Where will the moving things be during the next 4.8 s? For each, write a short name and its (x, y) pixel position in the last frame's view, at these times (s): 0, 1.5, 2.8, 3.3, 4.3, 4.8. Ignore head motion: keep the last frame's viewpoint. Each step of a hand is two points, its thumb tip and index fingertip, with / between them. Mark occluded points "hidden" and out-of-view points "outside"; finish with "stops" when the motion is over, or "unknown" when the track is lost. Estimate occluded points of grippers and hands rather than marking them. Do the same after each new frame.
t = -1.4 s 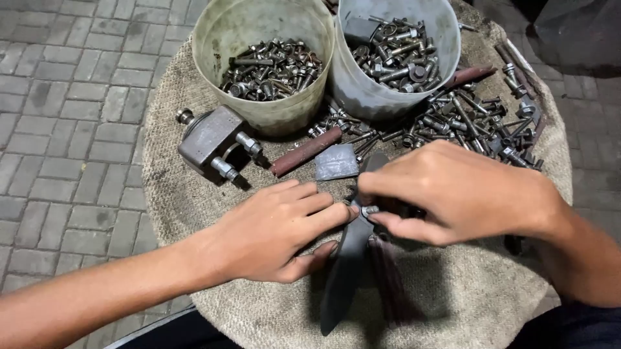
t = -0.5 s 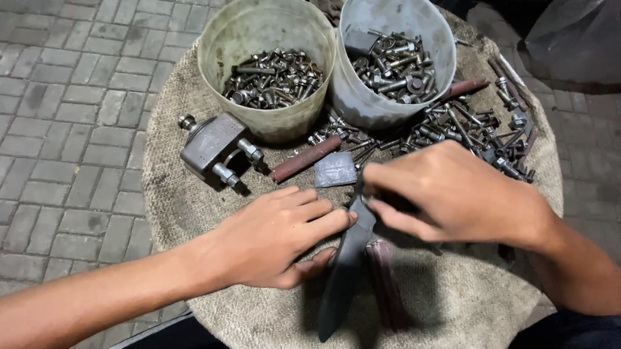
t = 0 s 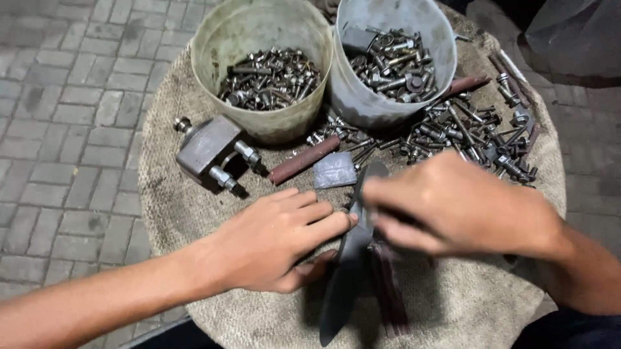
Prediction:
small silver bolt: hidden hidden (368, 198) (371, 188) (361, 200) (368, 184)
right hand: (378, 217)/(385, 215) (376, 206)/(382, 213) (378, 200)/(378, 197) (378, 190)/(385, 190) (367, 204)/(374, 194) (373, 188)/(386, 178)

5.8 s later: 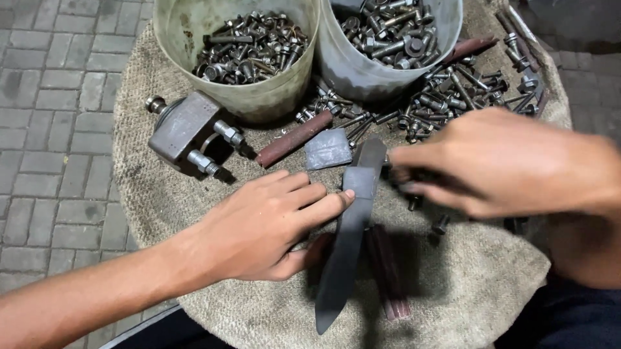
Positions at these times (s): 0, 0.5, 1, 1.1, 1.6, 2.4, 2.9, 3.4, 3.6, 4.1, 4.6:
small silver bolt: (374, 162) (384, 159) (395, 157) (378, 174) (365, 174) (367, 166) (370, 174) (368, 186) (369, 185) (369, 176) (373, 166)
left hand: (316, 243)/(343, 202) (319, 246)/(345, 201) (315, 246)/(342, 204) (312, 244)/(342, 204) (307, 248)/(340, 207) (309, 247)/(340, 203) (308, 248)/(342, 203) (308, 247)/(342, 202) (309, 246)/(342, 208) (314, 241)/(350, 195) (318, 238)/(353, 185)
right hand: (419, 188)/(399, 183) (408, 174)/(393, 132) (406, 166)/(397, 155) (388, 185)/(381, 170) (369, 183)/(375, 174) (371, 175)/(376, 159) (376, 179)/(383, 176) (376, 189)/(372, 189) (373, 191)/(378, 183) (373, 183)/(385, 173) (379, 174)/(388, 163)

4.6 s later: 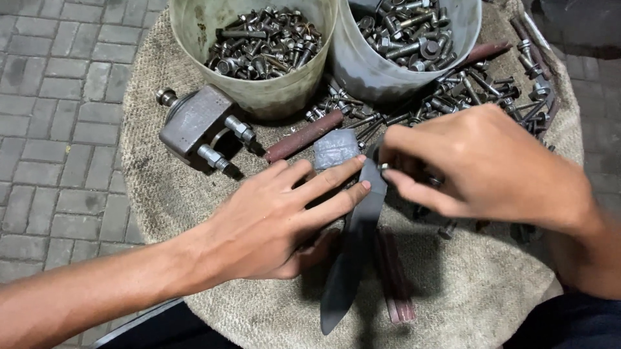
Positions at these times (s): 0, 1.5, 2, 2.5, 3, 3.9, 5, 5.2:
small silver bolt: (384, 167) (380, 179) (382, 174) (384, 174) (379, 170) (385, 175) (393, 210) (389, 200)
reddish-brown rod: (306, 136) (316, 151) (320, 158) stops
left hand: (325, 237)/(364, 185) (320, 255)/(365, 195) (333, 241)/(366, 196) (329, 239)/(364, 193) (331, 239)/(362, 190) (331, 239)/(362, 191) (331, 251)/(366, 195) (333, 243)/(369, 194)
right hand: (390, 176)/(400, 165) (386, 185)/(397, 172) (385, 180)/(396, 169) (386, 182)/(401, 171) (378, 181)/(390, 164) (386, 186)/(401, 170) (393, 218)/(406, 209) (391, 210)/(398, 196)

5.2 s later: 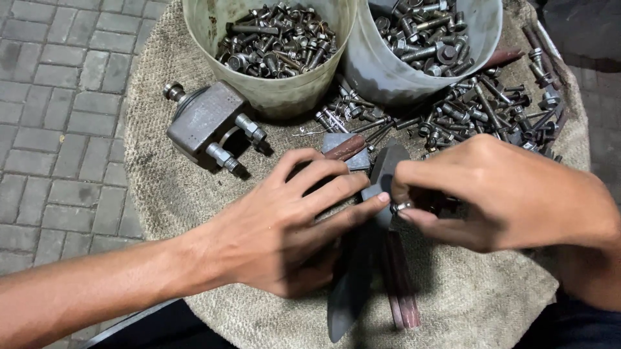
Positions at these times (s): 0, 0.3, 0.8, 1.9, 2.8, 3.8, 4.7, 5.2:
small silver bolt: (401, 207) (398, 199) (400, 212) (393, 191) hidden hidden (390, 193) (389, 200)
dark gray knife-shaped blade: (365, 241) (363, 240) (362, 240) (365, 241) (372, 244) (378, 249) (373, 245) (368, 242)
left hand: (343, 250)/(384, 201) (345, 247)/(373, 212) (341, 251)/(376, 203) (345, 250)/(367, 211) (353, 238)/(376, 206) (359, 241)/(378, 210) (353, 241)/(376, 208) (345, 243)/(368, 207)
right hand: (403, 217)/(411, 204) (400, 213)/(411, 193) (400, 224)/(421, 215) (394, 201)/(397, 196) (378, 209)/(399, 211) (391, 180)/(388, 186) (389, 199)/(395, 197) (399, 192)/(401, 213)

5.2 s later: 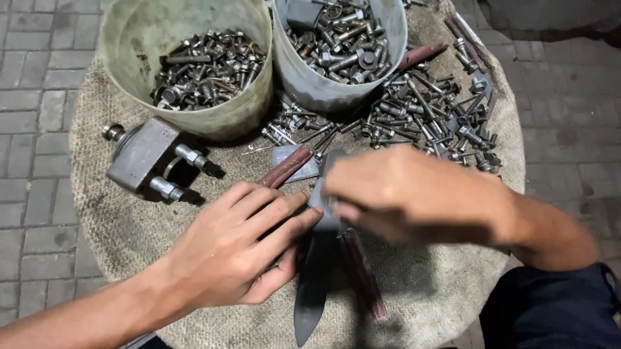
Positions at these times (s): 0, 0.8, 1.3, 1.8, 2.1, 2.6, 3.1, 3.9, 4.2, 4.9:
small silver bolt: (332, 205) (330, 216) (329, 213) (327, 206) (327, 222) (326, 220) (326, 209) (328, 192) (329, 194) (326, 185)
left hand: (298, 251)/(315, 214) (281, 262)/(316, 218) (284, 260)/(314, 218) (293, 257)/(310, 221) (292, 255)/(308, 220) (293, 254)/(305, 218) (294, 254)/(306, 219) (294, 255)/(304, 220) (294, 250)/(303, 217) (293, 250)/(303, 219)
right hand: (339, 195)/(344, 215) (339, 218)/(331, 218) (341, 208)/(339, 221) (336, 209)/(336, 213) (331, 229)/(337, 218) (329, 227)/(345, 221) (327, 226)/(346, 217) (334, 201)/(338, 195) (330, 215)/(328, 196) (333, 192)/(343, 190)

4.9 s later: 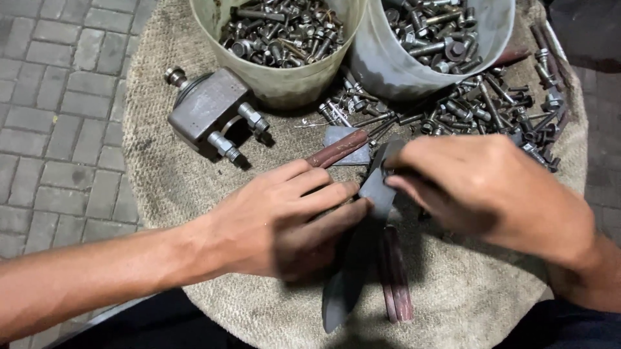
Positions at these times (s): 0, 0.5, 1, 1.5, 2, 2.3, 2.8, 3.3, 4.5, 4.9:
small silver bolt: (387, 174) (385, 180) (386, 181) (387, 178) (389, 176) (389, 192) (392, 172) (391, 182) (389, 192) (385, 214)
right hand: (394, 183)/(405, 183) (390, 194)/(400, 187) (391, 194)/(399, 190) (391, 192)/(409, 187) (392, 187)/(415, 180) (392, 200)/(387, 189) (393, 180)/(408, 166) (393, 194)/(402, 188) (394, 202)/(403, 197) (391, 211)/(402, 214)

